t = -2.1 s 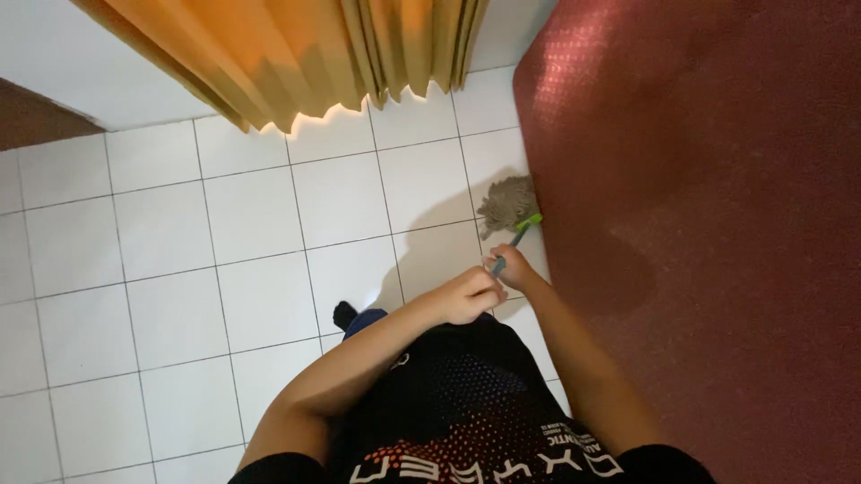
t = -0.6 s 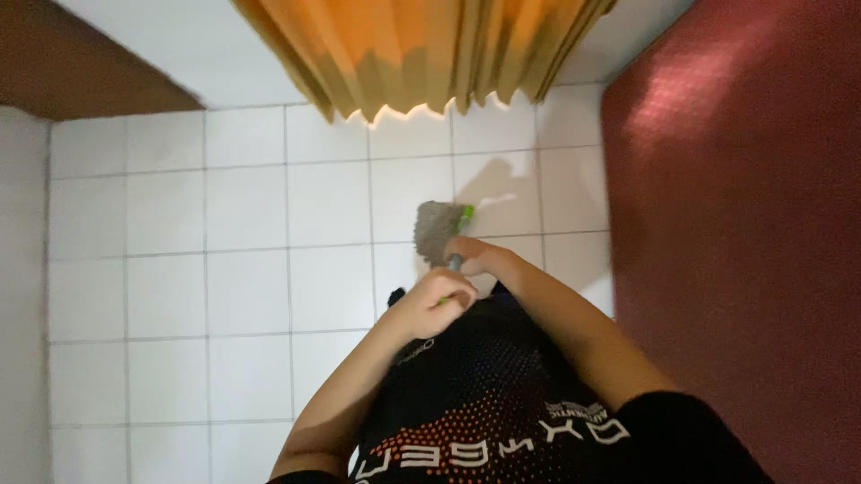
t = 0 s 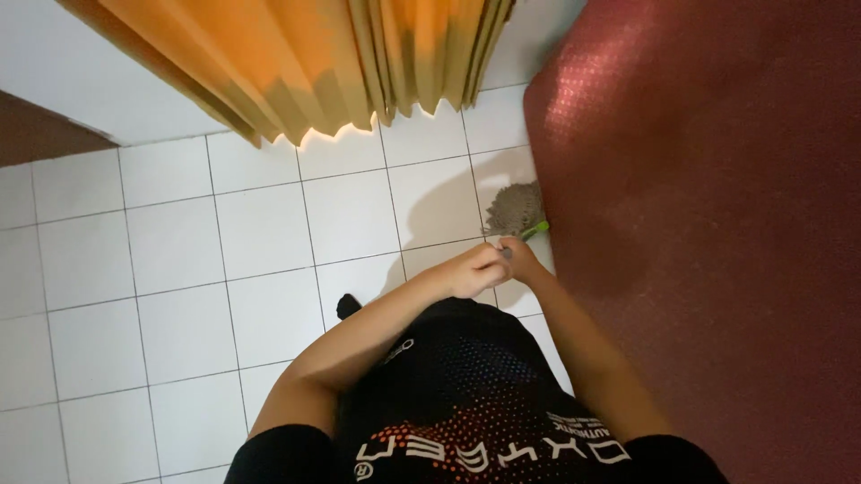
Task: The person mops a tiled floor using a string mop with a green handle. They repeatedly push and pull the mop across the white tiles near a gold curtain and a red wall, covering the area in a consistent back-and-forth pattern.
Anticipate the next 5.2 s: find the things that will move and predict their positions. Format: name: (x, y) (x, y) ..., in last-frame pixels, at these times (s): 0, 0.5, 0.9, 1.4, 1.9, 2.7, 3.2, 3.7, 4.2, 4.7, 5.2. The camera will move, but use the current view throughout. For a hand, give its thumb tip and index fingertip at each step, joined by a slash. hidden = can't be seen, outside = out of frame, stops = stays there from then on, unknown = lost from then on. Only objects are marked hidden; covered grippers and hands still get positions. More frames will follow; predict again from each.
string mop with blue and green handle: (531, 230) (448, 215) (321, 228) (362, 235) (494, 186) (459, 198) (306, 227) (378, 219) (489, 182) (554, 185) (424, 181)
left hand: (515, 272)/(486, 280) (421, 289)/(399, 309) (372, 293)/(366, 315) (447, 314)/(434, 322) (531, 276)/(516, 289) (451, 283)/(428, 299) (379, 324)/(365, 345) (437, 324)/(416, 340) (501, 275)/(481, 291) (474, 209)/(462, 243) (391, 269)/(390, 308)
right hand: (488, 258)/(496, 251) (407, 257)/(418, 257) (321, 275)/(338, 269) (387, 277)/(393, 272) (479, 237)/(485, 231) (425, 239)/(431, 237) (322, 287)/(332, 281) (383, 277)/(393, 269) (463, 232)/(476, 231) (497, 218)/(503, 216) (389, 248)/(401, 247)

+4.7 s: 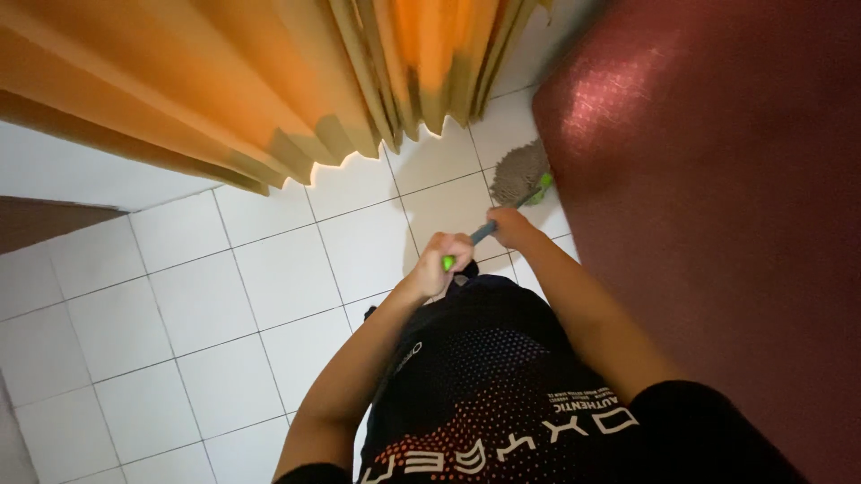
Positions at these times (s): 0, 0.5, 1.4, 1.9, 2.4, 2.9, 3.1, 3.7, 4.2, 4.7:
string mop with blue and green handle: (533, 194) (403, 210) (388, 237) (492, 215) (524, 216) (421, 246) (366, 280) (376, 289) (490, 242) (534, 248)
left hand: (452, 234)/(446, 268) (374, 310)/(380, 346) (447, 364)/(416, 362) (520, 327)/(504, 316) (482, 291)/(481, 286) (426, 366)/(425, 359) (404, 380)/(396, 376) (441, 379)/(411, 382) (499, 317)/(480, 337) (493, 311)/(470, 337)
right hand: (486, 230)/(491, 227) (382, 276)/(394, 274) (388, 300)/(406, 296) (477, 264)/(487, 268) (474, 263)/(474, 251) (389, 315)/(402, 310) (352, 352)/(371, 340) (385, 344)/(401, 333) (473, 297)/(484, 292) (483, 290)/(490, 285)

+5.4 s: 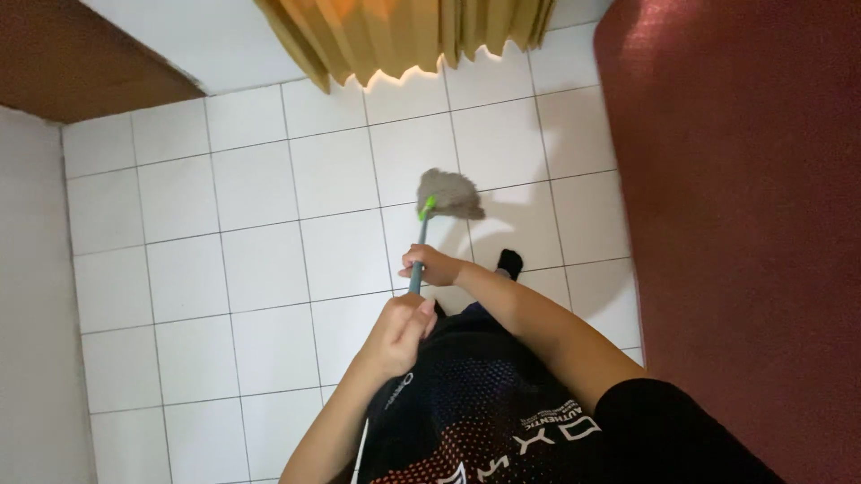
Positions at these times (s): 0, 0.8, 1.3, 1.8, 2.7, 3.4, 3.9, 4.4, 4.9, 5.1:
string mop with blue and green handle: (426, 215) (447, 221) (551, 190) (578, 215) (381, 250) (489, 224) (590, 210) (584, 226) (450, 235) (404, 249)
left hand: (431, 300)/(415, 342) (504, 292)/(476, 324) (564, 270)/(540, 293) (521, 265)/(499, 290) (436, 321)/(418, 351) (546, 298)/(523, 316) (614, 272)/(584, 285) (529, 265)/(512, 287) (448, 293)/(444, 320) (462, 311)/(448, 336)
right hand: (395, 277)/(414, 274) (443, 276)/(454, 267) (518, 237)/(535, 238) (507, 250)/(509, 240) (379, 308)/(389, 300) (479, 278)/(485, 271) (559, 256)/(565, 249) (523, 265)/(519, 253) (423, 283)/(429, 280) (399, 301)/(414, 292)

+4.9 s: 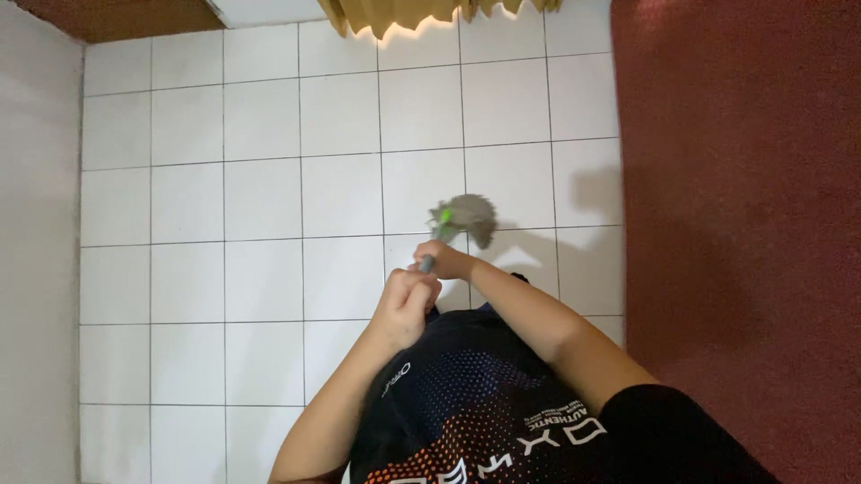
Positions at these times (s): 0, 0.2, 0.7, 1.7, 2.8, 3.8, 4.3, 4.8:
string mop with blue and green handle: (444, 225) (395, 233) (461, 222) (577, 208) (450, 210) (634, 201) (494, 173) (412, 195)
left hand: (433, 284)/(426, 310) (445, 303)/(428, 327) (511, 293)/(484, 322) (505, 245)/(482, 271) (517, 302)/(487, 317) (603, 243)/(578, 255) (488, 244)/(468, 276) (526, 282)/(491, 296)
right hand: (412, 269)/(419, 267) (386, 285)/(403, 278) (445, 274)/(462, 266) (508, 250)/(499, 236) (433, 267)/(449, 261) (572, 241)/(568, 227) (443, 225)/(454, 225) (418, 251)/(437, 251)

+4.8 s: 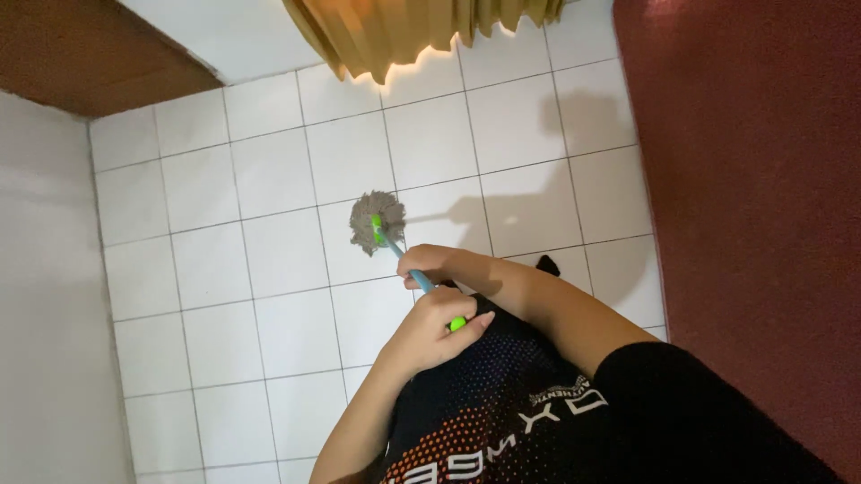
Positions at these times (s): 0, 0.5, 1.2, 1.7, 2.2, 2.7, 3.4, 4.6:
string mop with blue and green handle: (382, 234) (495, 203) (620, 175) (479, 183) (376, 220) (485, 176) (619, 148) (405, 178)
left hand: (490, 314)/(457, 332) (555, 294)/(513, 303) (517, 199)/(531, 244) (391, 270)/(429, 295) (454, 291)/(432, 320) (547, 225)/(516, 258) (565, 192)/(542, 206) (525, 255)/(493, 277)
right hand: (404, 282)/(423, 280) (477, 254)/(489, 253) (543, 209)/(551, 215) (429, 242)/(446, 237) (392, 281)/(407, 268) (487, 233)/(498, 221) (548, 185)/(552, 190) (430, 247)/(444, 227)

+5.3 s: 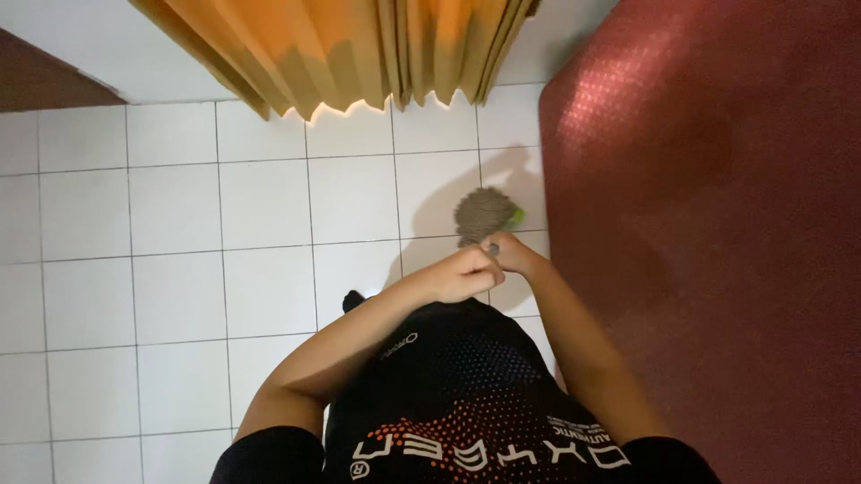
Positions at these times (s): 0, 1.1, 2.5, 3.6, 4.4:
string mop with blue and green handle: (509, 225) (341, 241) (553, 222) (316, 205) (515, 178)
left hand: (502, 280)/(474, 289) (373, 334)/(344, 363) (513, 266)/(485, 275) (441, 306)/(402, 323) (544, 280)/(519, 279)
right hand: (476, 260)/(482, 254) (322, 306)/(346, 296) (500, 255)/(504, 255) (336, 277)/(357, 264) (490, 225)/(504, 225)

